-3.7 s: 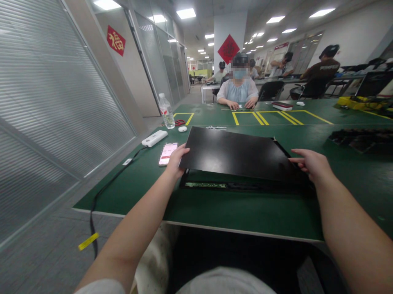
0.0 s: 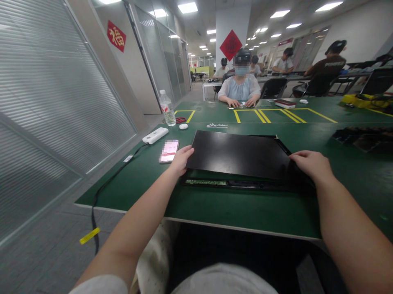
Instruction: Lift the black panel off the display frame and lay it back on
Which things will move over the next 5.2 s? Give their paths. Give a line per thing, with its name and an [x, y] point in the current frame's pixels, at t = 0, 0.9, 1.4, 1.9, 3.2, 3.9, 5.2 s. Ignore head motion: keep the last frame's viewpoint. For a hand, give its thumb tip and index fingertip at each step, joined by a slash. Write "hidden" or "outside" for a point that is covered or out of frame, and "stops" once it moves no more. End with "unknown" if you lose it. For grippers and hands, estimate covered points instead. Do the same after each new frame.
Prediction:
left hand: [196, 150]/[196, 146] [197, 150]/[194, 147] [195, 156]/[195, 154] [194, 159]/[195, 157] [195, 160]/[195, 155] [205, 178]/[209, 166] [200, 178]/[206, 166]

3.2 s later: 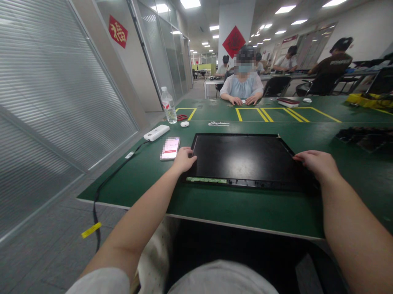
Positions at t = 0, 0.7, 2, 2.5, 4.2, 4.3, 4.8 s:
left hand: [196, 157]/[196, 152] [206, 176]/[211, 164] [201, 176]/[207, 164] [201, 176]/[208, 164] unknown

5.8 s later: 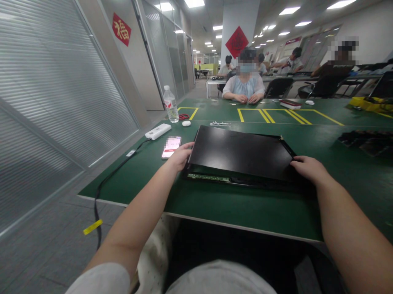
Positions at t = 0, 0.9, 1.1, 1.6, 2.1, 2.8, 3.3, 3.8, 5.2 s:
flat black panel: [243, 151] [243, 152] [244, 151] [246, 148] [245, 143] [257, 142] [302, 144] [340, 146] hidden
left hand: [200, 152]/[198, 142] [199, 147]/[198, 144] [203, 152]/[200, 145] [203, 151]/[200, 139] [194, 144]/[193, 134] [192, 139]/[196, 138] [196, 160]/[198, 151] [192, 160]/[198, 151] [189, 158]/[198, 153]
right hand: [289, 162]/[292, 160] [289, 162]/[290, 161] [289, 162]/[290, 161] [291, 160]/[293, 157] [303, 151]/[297, 151] [319, 145]/[302, 142] unknown

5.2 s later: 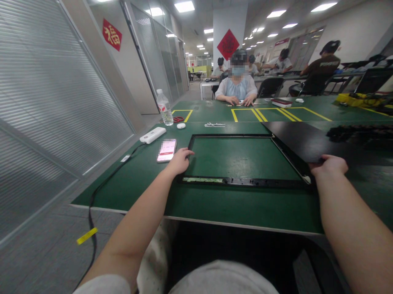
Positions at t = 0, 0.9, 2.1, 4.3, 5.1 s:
flat black panel: hidden hidden [235, 142] [235, 152] [236, 152]
left hand: [185, 160]/[194, 154] [187, 159]/[194, 152] [178, 143]/[182, 135] [192, 151]/[194, 143] [194, 152]/[196, 146]

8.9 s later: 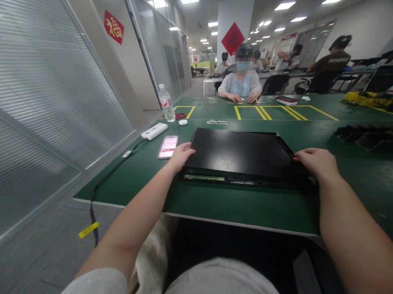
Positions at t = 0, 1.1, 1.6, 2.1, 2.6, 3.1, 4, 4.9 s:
left hand: [197, 152]/[196, 145] [197, 152]/[197, 145] [196, 152]/[197, 145] [195, 152]/[196, 145] [194, 155]/[196, 151] stops

